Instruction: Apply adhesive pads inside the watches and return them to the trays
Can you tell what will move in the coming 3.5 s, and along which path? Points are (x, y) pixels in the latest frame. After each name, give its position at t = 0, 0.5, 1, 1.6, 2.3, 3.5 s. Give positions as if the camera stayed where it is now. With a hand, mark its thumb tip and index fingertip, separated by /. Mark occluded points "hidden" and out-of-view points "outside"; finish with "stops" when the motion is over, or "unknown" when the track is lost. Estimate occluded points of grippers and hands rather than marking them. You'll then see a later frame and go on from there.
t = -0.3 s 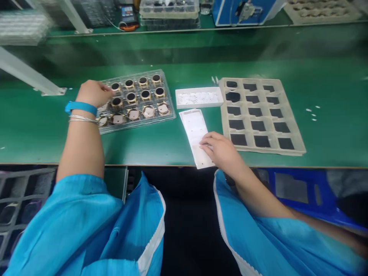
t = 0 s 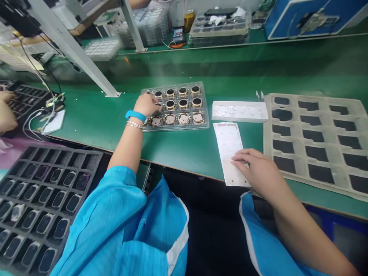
gold round watch case: (158, 107) (160, 103) (234, 115) (223, 123) (230, 124) (230, 124)
gray adhesive pad: hidden hidden (239, 176) (240, 119) (229, 126) (228, 125)
left hand: (160, 110)/(159, 106) (162, 107)/(157, 100) (229, 110)/(240, 109) (225, 117)/(228, 115) (224, 127)/(237, 118) (229, 129)/(238, 119)
right hand: (235, 161)/(232, 163) (233, 162)/(232, 164) (241, 169)/(242, 174) (245, 112)/(251, 102) (234, 123)/(243, 122) (233, 124)/(239, 127)

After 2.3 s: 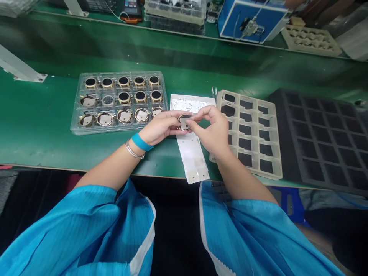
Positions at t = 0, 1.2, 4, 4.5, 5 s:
gold round watch case: (185, 122) (185, 122) outside outside outside
gray adhesive pad: (185, 123) (184, 122) hidden hidden outside
left hand: (181, 125)/(192, 115) (186, 126)/(193, 115) outside outside outside

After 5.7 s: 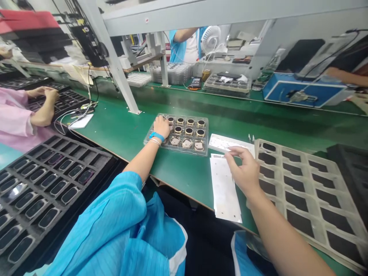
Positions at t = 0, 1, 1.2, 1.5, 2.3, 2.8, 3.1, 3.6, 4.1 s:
gold round watch case: (178, 130) (176, 126) (177, 126) (176, 122) (217, 161) (215, 161) (213, 159) (214, 153) (213, 156)
white adhesive pad sheets: (225, 188) (217, 175) (217, 176) (216, 177) (216, 177) (214, 179) (217, 175) (217, 180) (217, 180)
gray adhesive pad: hidden hidden hidden hidden hidden hidden (221, 182) (236, 141) (242, 144)
left hand: (168, 124)/(170, 125) (178, 131)/(178, 125) (176, 131)/(176, 125) (178, 127)/(178, 120) (215, 163)/(223, 160) (215, 163)/(222, 159) (219, 165)/(222, 159) (223, 158)/(223, 149) (220, 154)/(223, 150)
right hand: (227, 153)/(228, 149) (193, 195)/(202, 177) (196, 190)/(203, 173) (246, 176)/(239, 170) (221, 184)/(218, 185) (218, 184)/(219, 185) (225, 186)/(224, 189) (242, 141)/(243, 143) (247, 144)/(247, 142)

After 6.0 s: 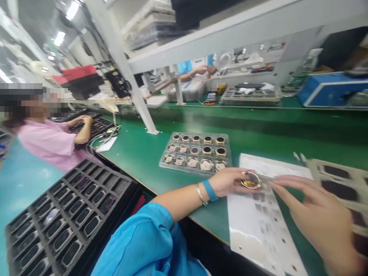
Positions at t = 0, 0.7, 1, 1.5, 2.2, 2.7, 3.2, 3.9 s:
gold round watch case: (250, 180) (257, 183) (256, 182) (255, 183) (251, 179) (255, 182) (247, 182) (243, 176)
gray adhesive pad: hidden (258, 184) (256, 183) (255, 183) (250, 179) hidden hidden hidden
left hand: (250, 176)/(256, 172) (249, 186)/(265, 174) (258, 187)/(267, 174) (260, 186)/(265, 175) (262, 187)/(264, 176) (259, 186)/(265, 175) (252, 180)/(254, 176) (250, 180)/(247, 174)

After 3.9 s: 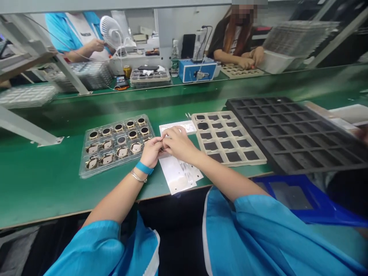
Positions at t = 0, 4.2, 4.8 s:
gold round watch case: (164, 143) hidden (76, 88)
beige compartment tray: (226, 138) outside outside
right hand: (165, 145)/(167, 149) outside unknown

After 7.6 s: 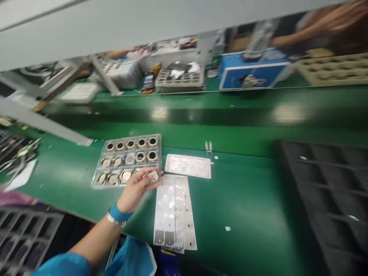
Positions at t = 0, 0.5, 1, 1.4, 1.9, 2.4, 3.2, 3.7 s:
gold round watch case: (152, 177) (126, 161) hidden hidden hidden (126, 165) stops
gold round watch case: (140, 157) (140, 157) (140, 157) (139, 154) (151, 173) (178, 201) (174, 201) (165, 191)
gray adhesive pad: (152, 177) (127, 161) hidden hidden hidden (127, 164) stops
gray adhesive pad: hidden hidden hidden hidden hidden hidden (169, 254) (171, 195)
left hand: (156, 174)/(156, 169) (127, 157)/(125, 156) (144, 159)/(139, 153) (145, 156)/(139, 152) (148, 168)/(151, 168) (178, 203)/(184, 196) (179, 203)/(176, 194) (167, 186)/(172, 182)

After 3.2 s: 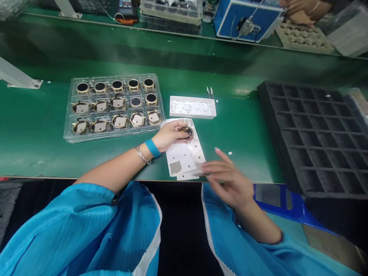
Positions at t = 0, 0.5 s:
gold round watch case: (187, 133) (180, 122)
gray adhesive pad: (198, 168) (193, 118)
left hand: (192, 135)/(186, 129) (180, 118)/(186, 113)
right hand: (208, 173)/(206, 178) (195, 119)/(197, 118)

